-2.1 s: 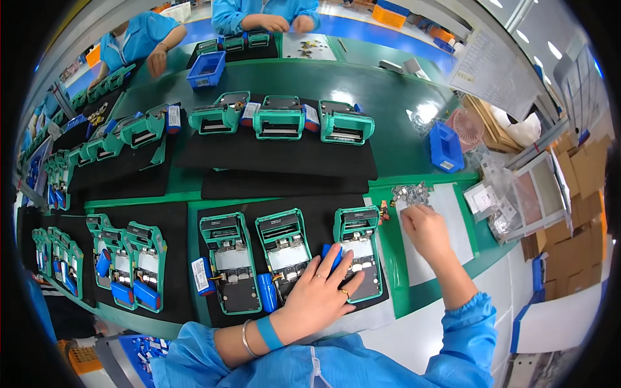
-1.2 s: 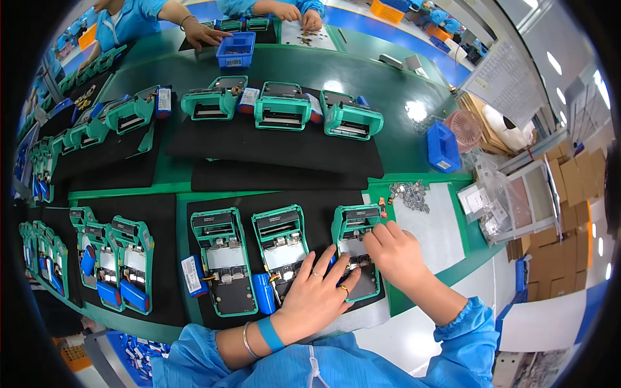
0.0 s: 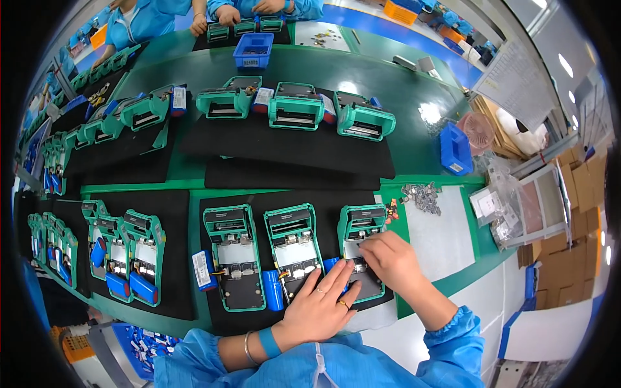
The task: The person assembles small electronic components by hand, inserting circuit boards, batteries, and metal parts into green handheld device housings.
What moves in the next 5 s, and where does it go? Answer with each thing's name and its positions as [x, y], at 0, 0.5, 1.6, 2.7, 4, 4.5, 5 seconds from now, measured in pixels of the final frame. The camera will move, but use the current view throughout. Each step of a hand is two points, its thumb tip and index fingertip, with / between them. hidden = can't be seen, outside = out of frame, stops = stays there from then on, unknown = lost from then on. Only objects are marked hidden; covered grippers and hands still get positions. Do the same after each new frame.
left hand: [353, 312]/[356, 285] [354, 310]/[358, 286] [353, 311]/[355, 286] [353, 311]/[357, 287] [300, 311]/[310, 290] [299, 308]/[309, 288] [307, 309]/[316, 285]
right hand: [366, 250]/[366, 247] [362, 254]/[357, 247] [360, 258]/[354, 245] [362, 254]/[362, 244] [351, 253]/[353, 248] [302, 255]/[296, 248] [310, 258]/[299, 248]

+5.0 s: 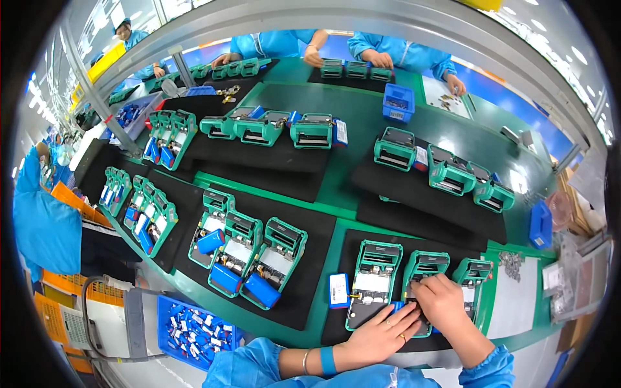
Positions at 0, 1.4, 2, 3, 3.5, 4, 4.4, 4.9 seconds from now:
left hand: [403, 340]/[418, 320] [395, 339]/[407, 323] [346, 286]/[345, 254] [371, 259]/[369, 246] [372, 259]/[369, 247] [367, 257]/[367, 246] [359, 254]/[362, 241] [299, 215]/[291, 197]
right hand: [421, 297]/[417, 287] [485, 283]/[485, 277] [482, 287]/[483, 280] [377, 288]/[376, 286] [375, 289]/[374, 288] [376, 287]/[379, 287] [398, 338]/[398, 334] [371, 357]/[373, 355]

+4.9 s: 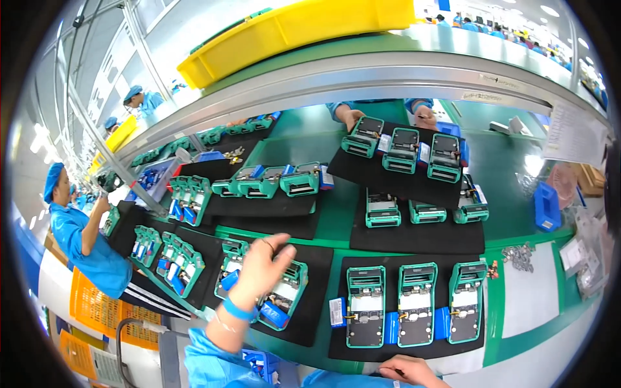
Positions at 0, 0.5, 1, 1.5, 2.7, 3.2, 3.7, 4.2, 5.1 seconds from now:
black foam mat carrying three green housings: [409, 307] [409, 307] [409, 307] [409, 307] [407, 303] [407, 310] [428, 293] [434, 222] [417, 197]
stacked black foam mats with green housings: [267, 201] [259, 202] [266, 191] [280, 163] [281, 154] stops
left hand: [291, 252]/[284, 239] [260, 242]/[236, 230] [269, 225]/[248, 218] [276, 191]/[257, 182] [385, 258]/[379, 249] [395, 267]/[375, 267] [404, 239]/[390, 243] [388, 226]/[400, 232] [409, 268]/[415, 260]
right hand: [380, 371]/[380, 368] [382, 370]/[381, 365] [382, 375]/[380, 364] [389, 385]/[386, 376] [389, 358]/[376, 356] [393, 364]/[380, 368] [428, 356]/[414, 361] [480, 203]/[481, 208] [460, 143]/[454, 142]

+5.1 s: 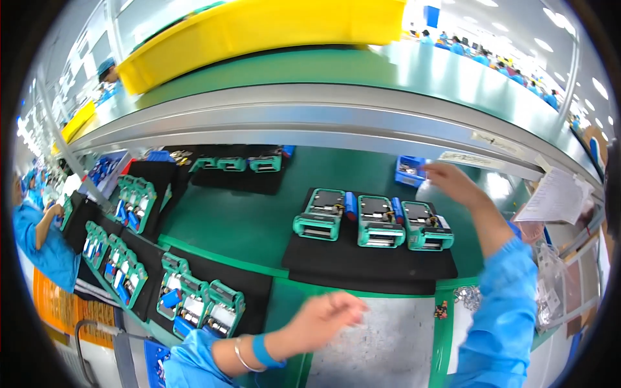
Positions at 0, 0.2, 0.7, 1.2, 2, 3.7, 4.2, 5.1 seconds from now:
black foam mat carrying three green housings: [372, 238] [372, 238] [353, 232] [278, 237] [208, 208] [213, 202] stops
black foam mat carrying three green housings: [364, 279] [364, 279] [345, 273] [277, 278] [211, 242] [217, 240] stops
black foam mat carrying three green housings: [206, 303] [206, 303] [206, 303] [206, 303] [206, 303] [255, 321] [347, 334] [352, 340]
green device housing: [173, 285] [173, 285] [173, 285] [173, 285] [173, 285] [205, 306] [298, 327] [316, 335]
green device housing: [194, 307] [194, 307] [194, 307] [194, 307] [194, 307] [236, 328] [343, 346] [357, 345]
green device housing: [223, 312] [223, 312] [223, 312] [223, 312] [223, 312] [275, 328] [389, 344] [398, 343]
blue battery pack: [171, 299] [171, 299] [171, 299] [171, 299] [171, 299] [210, 321] [310, 341] [277, 351]
blue battery pack: [184, 327] [184, 327] [184, 327] [184, 327] [184, 327] [232, 351] [339, 370] [357, 379]
blue battery pack: hidden hidden hidden [213, 339] [213, 339] [271, 354] [387, 368] [397, 371]
left hand: [354, 312]/[363, 302] [275, 247]/[277, 245] [284, 225]/[294, 231] [214, 232]/[220, 237] [157, 207]/[161, 213] [193, 304]/[183, 304] [270, 338]/[259, 318] [278, 321]/[275, 297]
right hand: [431, 176]/[425, 172] [482, 222]/[472, 227] [442, 250]/[433, 254] [370, 256]/[365, 259] [265, 229]/[278, 227] [460, 302]/[462, 301] [462, 303]/[465, 304] [468, 319]/[468, 320]

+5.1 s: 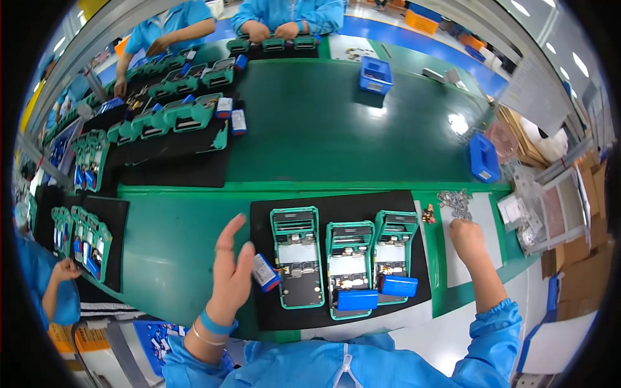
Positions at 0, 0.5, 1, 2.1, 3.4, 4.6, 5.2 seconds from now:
green device housing: [298, 257] [299, 267] [299, 267] [281, 262] stops
green device housing: [350, 270] [350, 270] [350, 270] [350, 270] [352, 252] stops
blue battery pack: [357, 300] [357, 300] [357, 300] [352, 302] [316, 264] stops
blue battery pack: [398, 286] [398, 286] [398, 286] [398, 286] [398, 286] [398, 286] [417, 279]
left hand: [251, 248]/[243, 219] [292, 241]/[280, 226] [294, 242]/[282, 226] [351, 307]/[352, 287] [369, 300]/[367, 262] [350, 308]/[358, 289] [407, 293]/[420, 265]
right hand: [452, 229]/[453, 230] [324, 271]/[313, 265] [318, 263]/[308, 254] [439, 208]/[441, 210] [376, 254]/[369, 247] [371, 244]/[372, 241] [450, 218]/[449, 214]

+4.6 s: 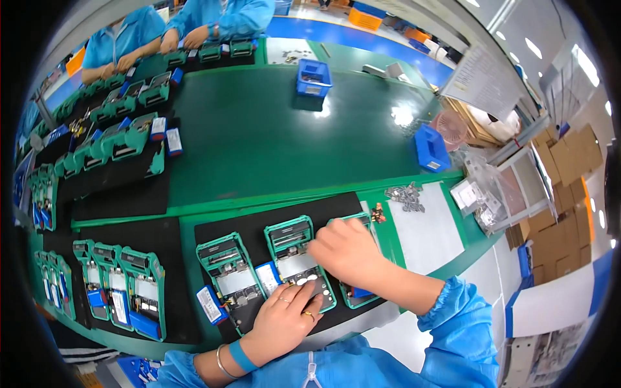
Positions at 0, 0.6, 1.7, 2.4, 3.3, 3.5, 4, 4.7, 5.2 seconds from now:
black foam mat carrying three green housings: [286, 267] [286, 267] [286, 267] [286, 267] [286, 267] [289, 267] [281, 262] [245, 186] [262, 139]
green device housing: [233, 281] [233, 281] [233, 281] [233, 281] [233, 281] [232, 284] [226, 286] [237, 232] [292, 148]
green device housing: [299, 264] [301, 267] [301, 267] [301, 267] [301, 267] [295, 267] [286, 267] [246, 172] [261, 120]
green device housing: [355, 262] [355, 262] [359, 250] [356, 251] [356, 251] [353, 250] [344, 247] [262, 128] [235, 97]
blue battery pack: [212, 305] [212, 305] [212, 305] [212, 305] [212, 305] [209, 303] [205, 306] [245, 264] [318, 162]
blue battery pack: [269, 278] [269, 278] [269, 278] [269, 278] [266, 280] [265, 280] [257, 282] [244, 201] [276, 133]
blue battery pack: [361, 291] [377, 281] [332, 267] [332, 267] [332, 267] [330, 271] [320, 269] [264, 151] [254, 105]
left hand: [315, 318]/[320, 299] [371, 295]/[379, 266] [366, 303]/[375, 275] [359, 298]/[366, 279] [311, 265]/[311, 242] [242, 211]/[232, 218] [240, 220]/[237, 222] [187, 192]/[190, 195] [235, 158]/[247, 154]
right hand: [325, 252]/[325, 250] [405, 214]/[403, 210] [409, 210]/[408, 211] [372, 256]/[369, 250] [371, 283]/[377, 285] [368, 327]/[352, 320] [353, 339]/[344, 320] [344, 219]/[335, 196] [359, 257]/[348, 249]

